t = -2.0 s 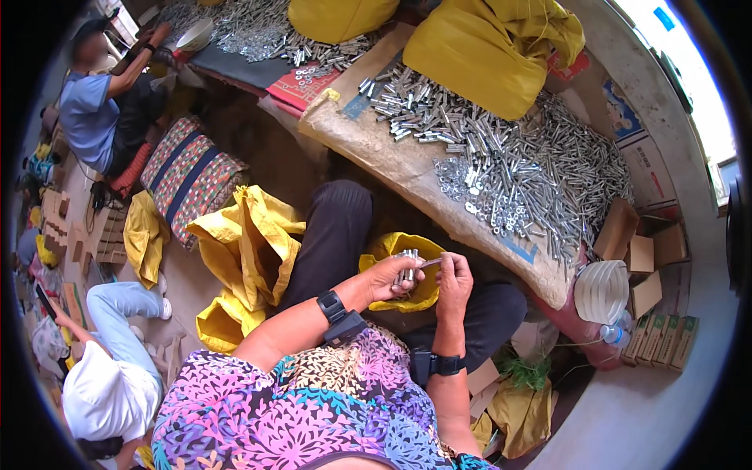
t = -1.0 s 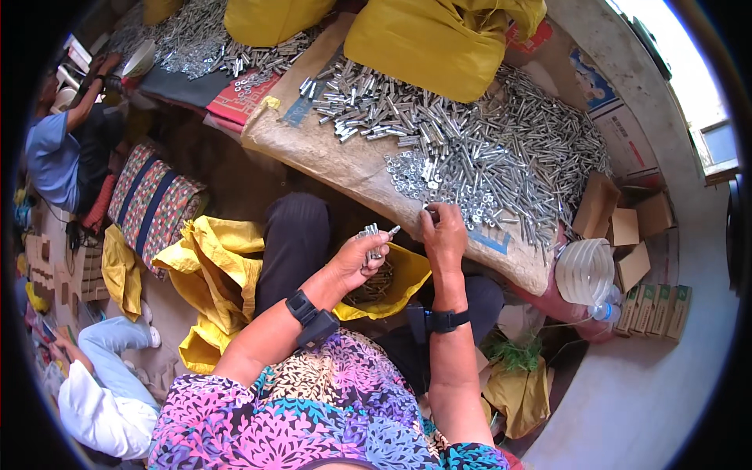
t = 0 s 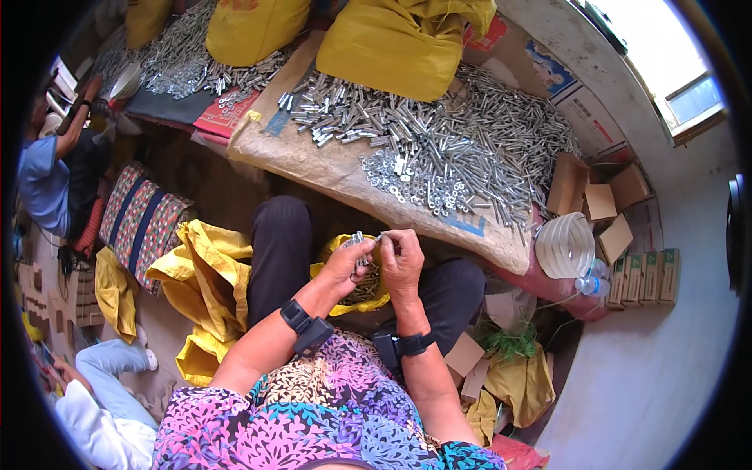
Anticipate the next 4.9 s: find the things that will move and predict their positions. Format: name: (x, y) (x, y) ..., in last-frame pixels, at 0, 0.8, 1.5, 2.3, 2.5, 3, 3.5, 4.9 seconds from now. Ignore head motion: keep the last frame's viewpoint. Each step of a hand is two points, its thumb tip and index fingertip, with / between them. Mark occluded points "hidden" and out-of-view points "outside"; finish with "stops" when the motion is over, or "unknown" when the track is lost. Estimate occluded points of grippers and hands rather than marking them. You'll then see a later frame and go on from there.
bunch of silver bolts: (358, 251) (345, 230) (344, 232) (354, 251) (358, 256) (362, 259) (361, 260) (360, 265)
left hand: (370, 241)/(371, 245) (355, 223)/(358, 226) (353, 225)/(356, 230) (366, 243)/(367, 245) (371, 249)/(371, 252) (373, 251)/(373, 254) (373, 251)/(372, 256) (374, 258)/(372, 261)
right hand: (385, 239)/(389, 236) (392, 198)/(396, 194) (395, 193)/(399, 193) (389, 235)/(388, 231) (386, 247)/(386, 243) (431, 225)/(437, 214) (434, 217)/(438, 212) (387, 260)/(384, 252)

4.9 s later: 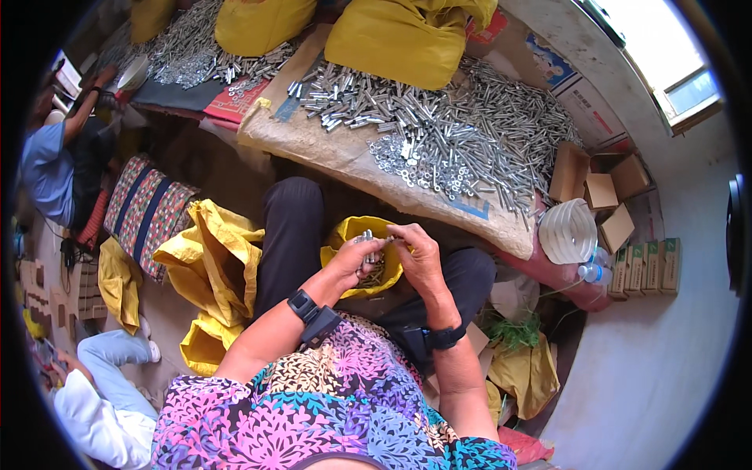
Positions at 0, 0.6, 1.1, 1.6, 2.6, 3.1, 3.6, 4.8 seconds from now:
bunch of silver bolts: (368, 247) (384, 260) (375, 258) (368, 257) (357, 233) stops
left hand: (381, 240)/(379, 244) (397, 258)/(394, 261) (389, 258)/(387, 260) (379, 260)/(380, 258) (368, 228)/(371, 231) (364, 227)/(365, 229) (364, 229)/(366, 231) (366, 234)/(368, 235)
right hand: (394, 240)/(392, 232) (410, 223)/(399, 221) (435, 224)/(413, 207) (383, 246)/(380, 243) (413, 190)/(416, 187) (389, 212)/(391, 209) (377, 221)/(380, 216) (388, 224)/(388, 221)

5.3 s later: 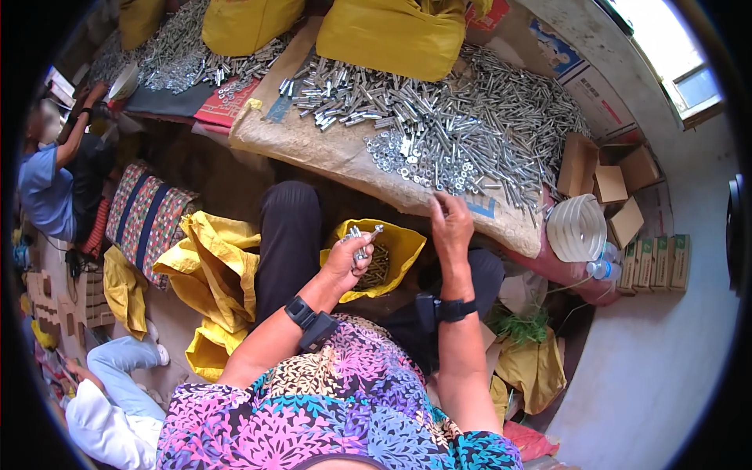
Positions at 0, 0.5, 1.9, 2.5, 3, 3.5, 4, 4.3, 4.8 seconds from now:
bunch of silver bolts: (357, 241) (358, 242) (375, 261) (370, 259) (369, 260) (362, 247) (355, 235) stops
left hand: (367, 236)/(369, 240) (368, 237)/(368, 240) (388, 258)/(388, 262) (385, 259)/(384, 262) (382, 262)/(382, 261) (378, 241)/(379, 243) (367, 229)/(370, 234) stops
right hand: (430, 202)/(436, 197) (437, 192)/(445, 191) (402, 238)/(403, 244) (435, 229)/(410, 210) (381, 248)/(379, 246) (390, 235)/(390, 235) (407, 179)/(411, 175) (411, 186)/(413, 185) (383, 225)/(383, 218)

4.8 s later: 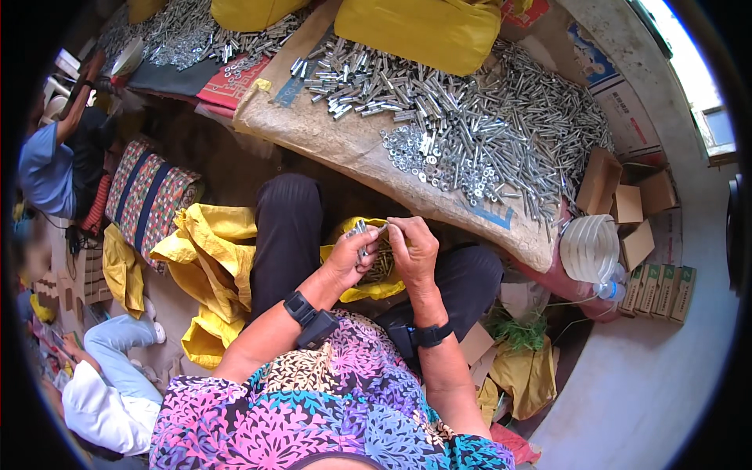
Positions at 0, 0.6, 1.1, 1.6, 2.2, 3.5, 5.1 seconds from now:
left hand: (374, 231)/(375, 234) (370, 227)/(372, 230) (370, 231)/(370, 234) (376, 237)/(377, 240) (374, 232)/(372, 237) (381, 246)/(381, 249) (382, 247)/(386, 247)
right hand: (394, 228)/(394, 220) (416, 178)/(423, 178) (415, 204)/(417, 203) (396, 232)/(397, 228) (428, 190)/(432, 182) (401, 249)/(405, 245) (403, 238)/(399, 235)

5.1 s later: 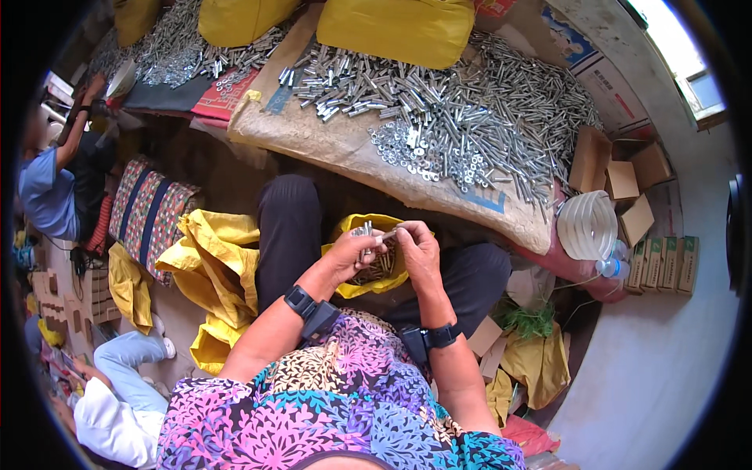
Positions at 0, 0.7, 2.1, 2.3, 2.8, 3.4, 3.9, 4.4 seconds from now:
bunch of silver bolts: (364, 239) (360, 214) (360, 214) (361, 214) (358, 211) (353, 209) (367, 218) (375, 222)
left hand: (380, 241)/(384, 240) (376, 206)/(376, 208) (376, 208)/(379, 211) (377, 208)/(380, 211) (375, 205)/(377, 209) (368, 199)/(372, 202) (381, 211)/(382, 215) (390, 216)/(390, 219)
right hand: (399, 230)/(395, 227) (426, 175)/(431, 176) (400, 207)/(402, 200) (401, 208)/(402, 201) (402, 194)/(406, 185) (412, 173)/(414, 172) (403, 210)/(403, 205) (419, 214)/(421, 208)

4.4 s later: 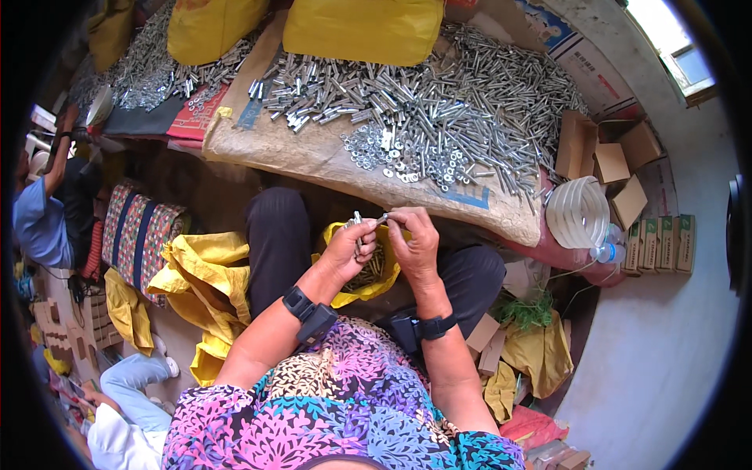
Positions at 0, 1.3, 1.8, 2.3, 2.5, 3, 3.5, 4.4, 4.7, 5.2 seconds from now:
bunch of silver bolts: (356, 229) (349, 238) (372, 251) (360, 249) (357, 248) (356, 240) (343, 222) (338, 228) (336, 227) (330, 220)
left hand: (370, 222)/(371, 225) (365, 231)/(367, 234) (389, 249)/(388, 253) (380, 250)/(380, 250) (376, 251)/(376, 247) (371, 240)/(374, 242) (356, 213)/(358, 216) (352, 219)/(355, 221) (349, 217)/(353, 220) (340, 208)/(348, 209)
right hand: (399, 219)/(400, 212) (388, 234)/(384, 224) (413, 211)/(396, 210) (436, 210)/(409, 195) (412, 219)/(395, 208) (379, 229)/(379, 225) (391, 178)/(394, 175) (379, 204)/(382, 204) (368, 212)/(369, 206) (379, 168)/(383, 162)

